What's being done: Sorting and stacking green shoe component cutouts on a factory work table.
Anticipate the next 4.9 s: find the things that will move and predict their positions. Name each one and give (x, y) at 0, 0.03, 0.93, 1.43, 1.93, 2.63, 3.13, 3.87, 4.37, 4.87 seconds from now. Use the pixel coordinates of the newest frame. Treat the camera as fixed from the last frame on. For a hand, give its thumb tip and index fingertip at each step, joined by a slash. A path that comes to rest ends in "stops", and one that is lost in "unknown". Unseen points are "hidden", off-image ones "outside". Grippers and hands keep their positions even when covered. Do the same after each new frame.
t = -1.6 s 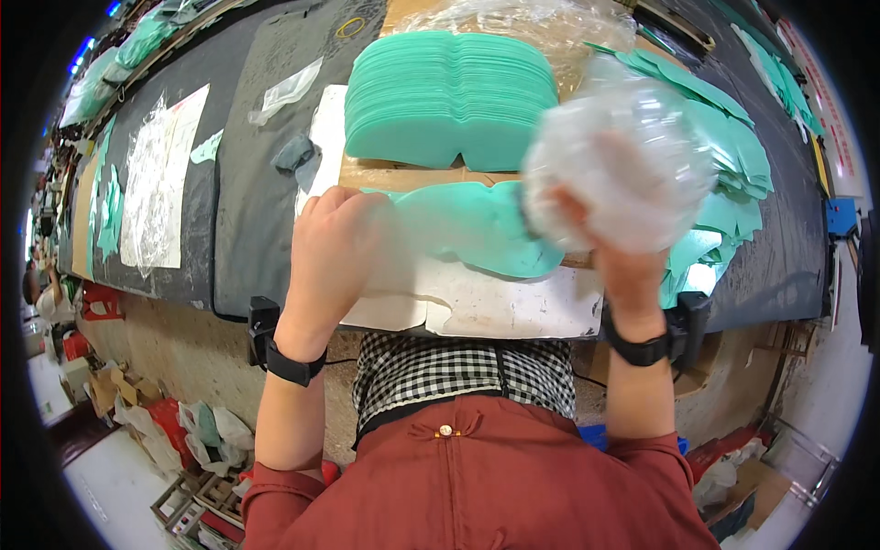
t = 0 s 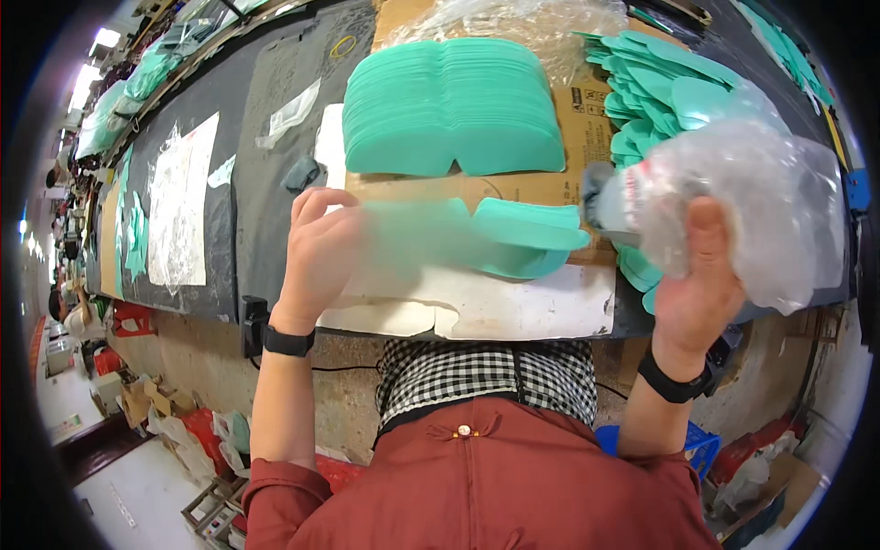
clear plastic bottle wrapped in a bag, with cloth tip: (715, 206) (700, 202) (451, 146) (472, 208) (511, 235) (438, 138) (387, 249) (662, 285) (600, 317) (478, 211)
green butterfly-shaped shoe cutout: (470, 228) (470, 229) (421, 223) stops
green butterfly-shaped shoe cutout: (455, 148) (455, 148) (455, 148) (455, 148) (455, 148) (455, 148) (455, 148) (455, 148) (453, 151) (392, 155)
left hand: (360, 231)/(363, 235) (360, 233)/(363, 237) (344, 271)/(360, 246) (318, 275)/(320, 253) (373, 257)/(375, 237) (363, 249)/(378, 229) (320, 261)/(323, 240) (346, 163)/(332, 130) (373, 151)/(346, 127) (333, 161)/(331, 152)
right hand: (686, 206)/(720, 169) (663, 206)/(699, 166) (429, 198)/(416, 184) (443, 244)/(445, 206) (465, 281)/(466, 204) (437, 192)/(446, 157) (397, 279)/(386, 217) (627, 280)/(638, 226) (576, 339)/(589, 259) (464, 267)/(486, 200)

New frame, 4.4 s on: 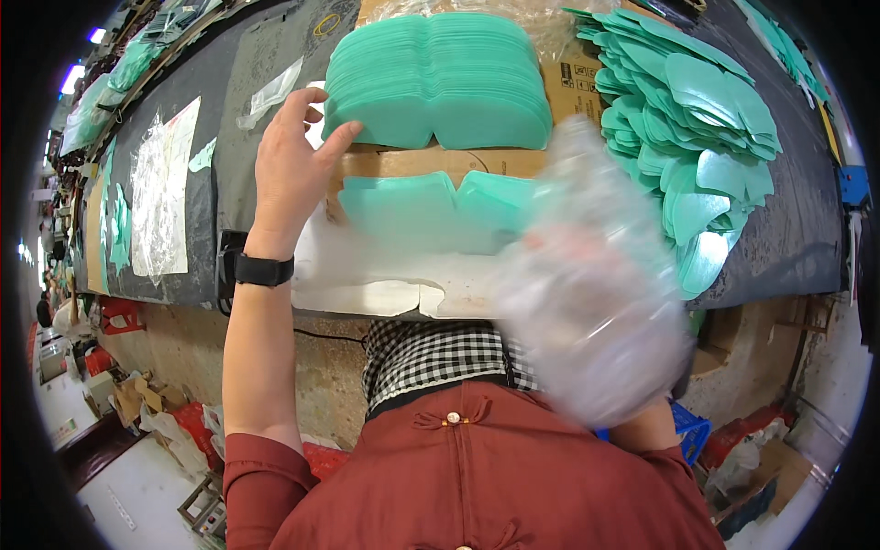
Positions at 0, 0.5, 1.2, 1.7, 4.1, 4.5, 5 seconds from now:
clear plastic bottle wrapped in a bag, with cloth tip: (591, 296) (460, 184) (596, 165) (515, 153) (652, 296) (525, 304) (338, 150)
green butterfly-shaped shoe cutout: (435, 124) (368, 128) (418, 212) (390, 218) (399, 247) stops
left hand: (352, 127)/(325, 104) (311, 138)/(309, 130) (379, 215)/(377, 194) (389, 258)/(389, 241) (377, 217)/(369, 197) (374, 213)/(370, 193) (286, 230)/(278, 199)
right hand: (567, 319)/(579, 234) (447, 244)/(469, 172) (536, 217)/(553, 170) (468, 220)/(471, 177) (584, 312)/(626, 237) (467, 291)/(485, 221) (344, 209)/(323, 161)

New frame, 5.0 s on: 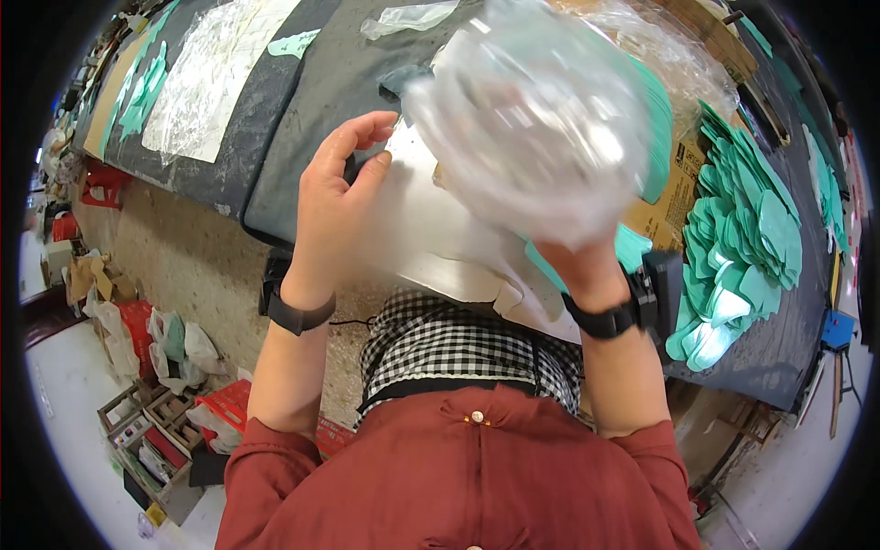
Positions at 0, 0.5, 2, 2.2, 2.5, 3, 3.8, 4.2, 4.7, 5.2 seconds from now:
clear plastic bottle wrapped in a bag, with cloth tip: (529, 124) (642, 144) (763, 317) (705, 237) (634, 155) (572, 128) (721, 184) (647, 186) (617, 127) (729, 211)
green butterfly-shaped shoe cutout: (583, 134) (583, 134) (566, 197) (554, 198) (517, 192) (506, 199) stops
left hand: (384, 165)/(390, 128) (442, 161)/(454, 139) (468, 178)/(463, 168) (470, 191)/(465, 164) (469, 196)/(462, 166) (442, 192)/(444, 146) (449, 192)/(445, 146) (448, 194)/(451, 152) (423, 146)/(445, 150) (454, 170)/(445, 138)
right hand: (495, 180)/(513, 125) (580, 180)/(568, 158) (770, 348)/(778, 270) (656, 236)/(695, 201) (602, 189)/(623, 153) (545, 181)/(566, 140) (673, 179)/(720, 157) (582, 207)/(637, 166) (521, 172)/(576, 115) (686, 196)/(733, 182)

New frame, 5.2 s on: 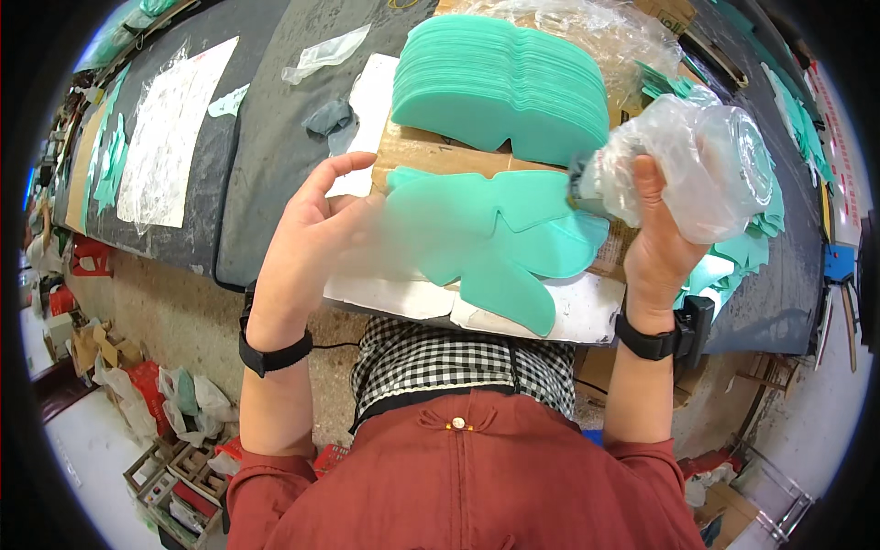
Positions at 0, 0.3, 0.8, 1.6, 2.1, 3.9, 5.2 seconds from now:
clear plastic bottle wrapped in a bag, with cloth tip: (677, 170) (613, 196) (674, 170) (691, 211) (586, 193) (515, 97) (695, 233)
left hand: (378, 195)/(372, 164) (379, 191)/(376, 166) (344, 173)/(346, 160) (353, 156)/(385, 179) (362, 154)/(387, 160) (405, 252)/(430, 224) (373, 202)/(386, 175)
right hand: (623, 166)/(676, 137) (518, 225)/(591, 164) (612, 176)/(670, 141) (660, 217)/(684, 175) (530, 220)/(583, 163) (500, 173)/(520, 136) (641, 238)/(687, 209)

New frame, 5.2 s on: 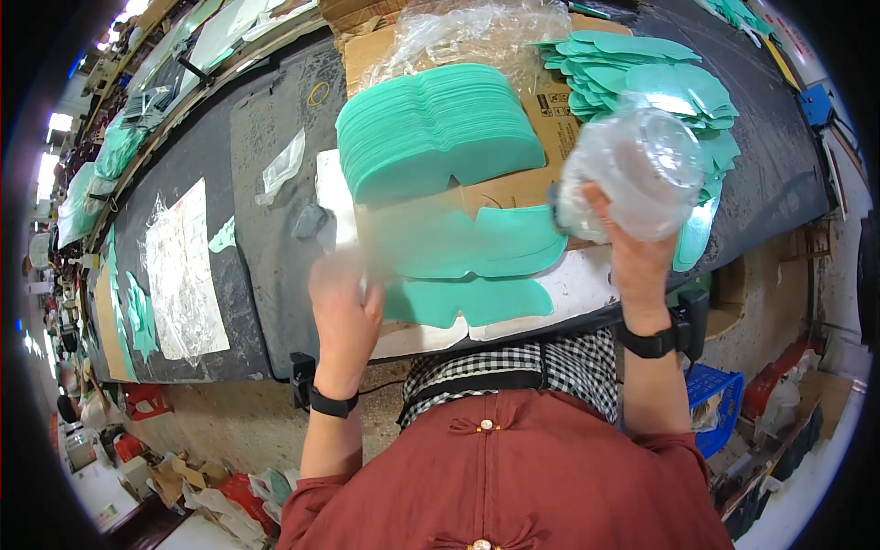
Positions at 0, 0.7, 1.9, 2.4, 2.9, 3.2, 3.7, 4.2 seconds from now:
clear plastic bottle wrapped in a bag, with cloth tip: (633, 176) (479, 266) (427, 266) (668, 190) (841, 148) (553, 148) (548, 161) (511, 158)
green butterfly-shaped shoe cutout: (451, 165) (451, 165) (451, 165) (440, 172) (466, 228) (468, 239) (473, 246) (473, 246)
left hand: (370, 275)/(370, 250) (382, 289)/(375, 268) (347, 295)/(331, 276) (383, 199)/(344, 163) (396, 251)/(388, 230) (414, 258)/(399, 240) (405, 278)/(397, 258) (391, 284)/(374, 257)
right hand: (586, 207)/(617, 159) (479, 296)/(472, 235) (429, 306)/(413, 244) unknown

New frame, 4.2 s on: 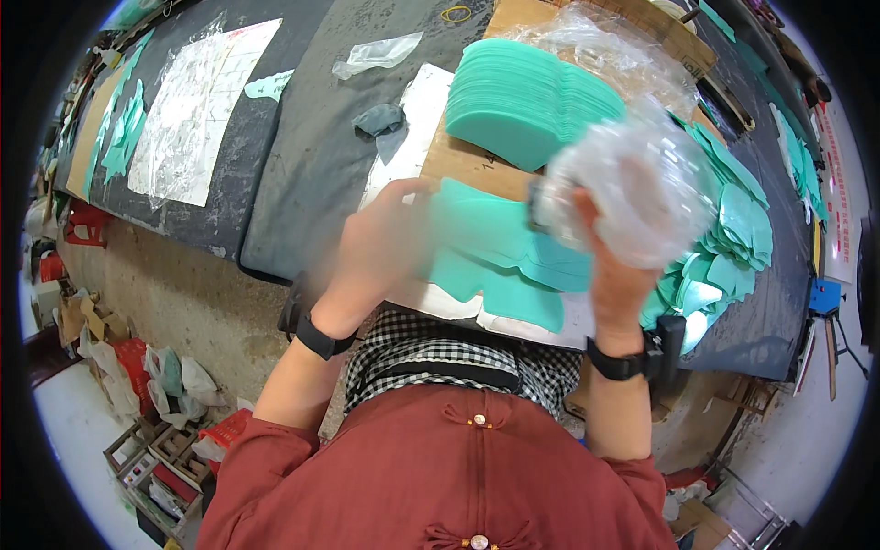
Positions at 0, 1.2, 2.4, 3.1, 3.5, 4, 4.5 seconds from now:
clear plastic bottle wrapped in a bag, with cloth tip: (627, 190) (659, 196) (432, 198) (703, 241) (676, 252) (714, 297) (649, 275)
green butterfly-shaped shoe cutout: hidden hidden (552, 155) (552, 155) (552, 155) (531, 247) (524, 243)
left hand: (432, 229)/(429, 193) (443, 243)/(450, 205) (355, 228)/(346, 187) (446, 236)/(445, 203) (447, 230)/(444, 204) (443, 222)/(463, 213) (451, 242)/(468, 225)
right hand: (576, 208)/(607, 173) (619, 211)/(643, 187) (441, 241)/(451, 206) (652, 244)/(696, 218) (630, 263)/(675, 238) (671, 291)/(715, 274) (599, 289)/(615, 252)

